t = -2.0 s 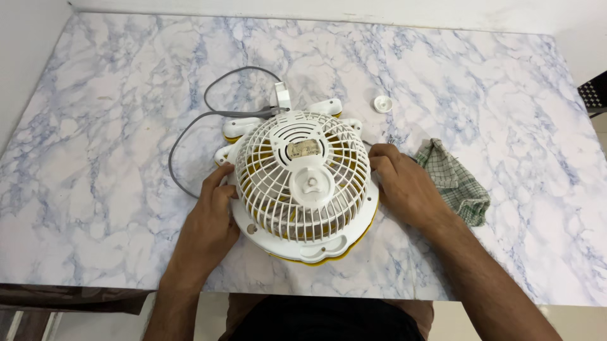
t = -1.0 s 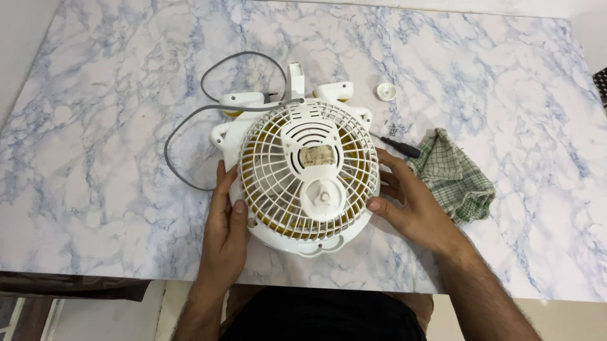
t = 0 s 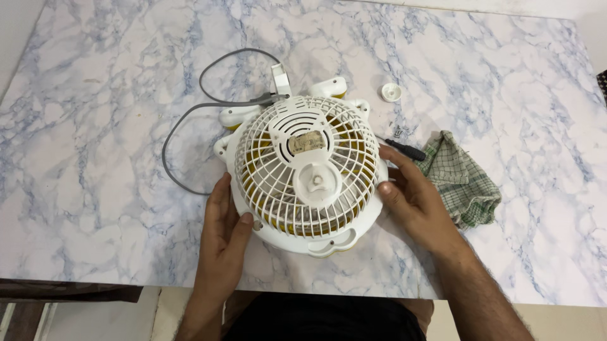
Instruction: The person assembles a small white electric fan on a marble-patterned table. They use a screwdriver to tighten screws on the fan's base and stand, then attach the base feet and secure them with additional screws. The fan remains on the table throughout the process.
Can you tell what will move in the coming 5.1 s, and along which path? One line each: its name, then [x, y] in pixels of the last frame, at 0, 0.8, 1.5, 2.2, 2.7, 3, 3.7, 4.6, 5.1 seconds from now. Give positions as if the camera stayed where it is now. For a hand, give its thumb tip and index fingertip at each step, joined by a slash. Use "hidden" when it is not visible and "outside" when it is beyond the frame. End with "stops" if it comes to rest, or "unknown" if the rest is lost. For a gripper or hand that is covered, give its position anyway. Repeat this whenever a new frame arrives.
small white and yellow electric fan: [303, 168] [293, 169] [289, 168] [291, 165] [290, 163] [293, 161] [283, 154] stops
small metal screw: hidden hidden hidden hidden hidden hidden [332, 227] [321, 227] [315, 226]
left hand: [248, 217]/[228, 174] [224, 206]/[221, 168] [224, 199]/[217, 169] [240, 208]/[224, 171] [240, 207]/[223, 173] [252, 210]/[228, 176] [246, 213]/[221, 180] stops
right hand: [382, 185]/[378, 154] [359, 216]/[359, 166] [402, 132]/[398, 131] [398, 129]/[400, 122] [411, 135]/[403, 123] [403, 130]/[402, 128] [354, 234]/[339, 225] [334, 233]/[318, 224] [345, 226]/[327, 214]

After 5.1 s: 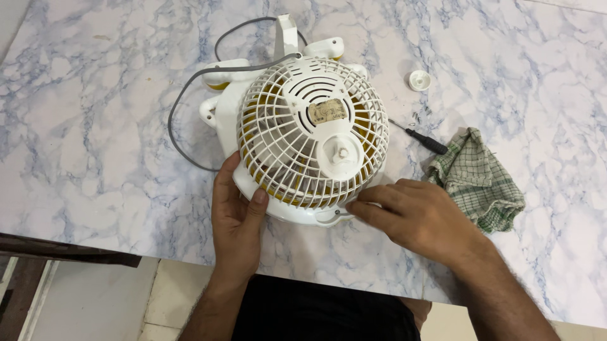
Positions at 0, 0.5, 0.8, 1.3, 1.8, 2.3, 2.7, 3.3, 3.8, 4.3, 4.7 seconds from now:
black-handled screwdriver: [422, 139] [422, 139] [422, 139] [422, 139] [422, 139] [423, 140] [442, 112] [371, 207] [366, 207] [368, 206] [354, 208]
small metal screw: [339, 212] [342, 212] [345, 212] [348, 213] [344, 210] [351, 208] [351, 208] [346, 210] stops
left hand: [265, 189]/[243, 152] [265, 190]/[242, 153] [271, 198]/[233, 163] [346, 226]/[335, 179] [348, 226]/[335, 181] [348, 226]/[336, 181] [346, 219]/[338, 178] stops
right hand: [366, 215]/[349, 201] [350, 228]/[345, 214] [357, 228]/[342, 214] [355, 224]/[351, 208] [363, 228]/[348, 212] [432, 157]/[442, 141] [453, 135]/[459, 118] [378, 221]/[370, 198] [369, 221]/[364, 197] [372, 221]/[366, 195] [360, 227]/[355, 202]

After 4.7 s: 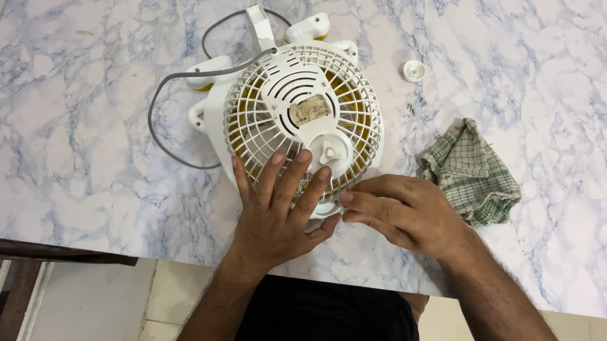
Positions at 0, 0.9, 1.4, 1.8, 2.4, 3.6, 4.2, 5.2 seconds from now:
right hand: [352, 223]/[347, 198] [352, 220]/[346, 196] [362, 216]/[354, 190] [356, 220]/[348, 196] [372, 210]/[361, 192] [351, 235]/[343, 201] [348, 227]/[341, 207] [354, 235]/[342, 205]

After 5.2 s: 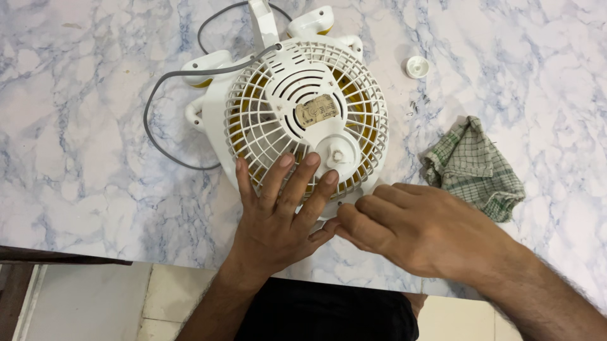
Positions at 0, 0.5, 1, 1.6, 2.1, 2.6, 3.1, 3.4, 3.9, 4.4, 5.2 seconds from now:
right hand: [360, 239]/[347, 209] [358, 243]/[338, 212] [374, 247]/[345, 209] [348, 226]/[375, 205] [341, 233]/[358, 214] [359, 220]/[348, 196] [345, 224]/[350, 191] [355, 233]/[343, 190] [338, 235]/[357, 213] [383, 242]/[340, 199] [359, 230]/[349, 209]

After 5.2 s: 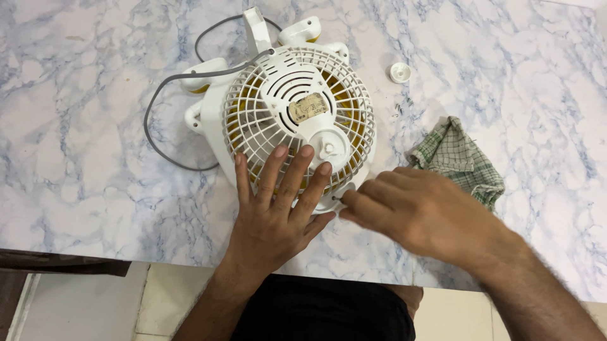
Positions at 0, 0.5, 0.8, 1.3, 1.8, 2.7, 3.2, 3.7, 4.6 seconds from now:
black-handled screwdriver: [341, 200] [346, 201] [425, 138] [426, 172] [354, 195] [351, 204] [337, 204] stops
right hand: [354, 221]/[344, 201] [338, 217]/[363, 206] [440, 136]/[451, 130] [417, 180]/[427, 160] [358, 209]/[364, 185] [355, 217]/[359, 198] [374, 222]/[338, 193] [358, 231]/[322, 200] [373, 224]/[349, 210]

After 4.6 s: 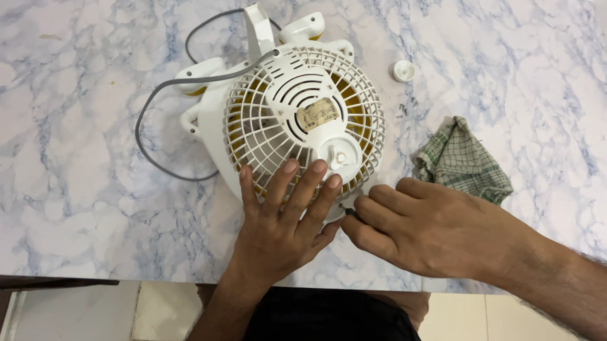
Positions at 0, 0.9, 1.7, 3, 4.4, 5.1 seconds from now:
small white and yellow electric fan: [300, 128] [302, 128] [301, 126] [297, 125] [307, 148] [287, 141]
black-handled screwdriver: [349, 211] [351, 206] [350, 203] [344, 201] [434, 78] [370, 193]
left hand: [342, 219]/[335, 179] [343, 221]/[340, 181] [343, 217]/[337, 180] [352, 224]/[330, 174] [224, 190]/[224, 143] [320, 187]/[250, 118]
right hand: [382, 229]/[358, 215] [370, 217]/[387, 206] [374, 236]/[361, 206] [338, 233]/[352, 215] [443, 77]/[413, 96] [371, 192]/[344, 193]

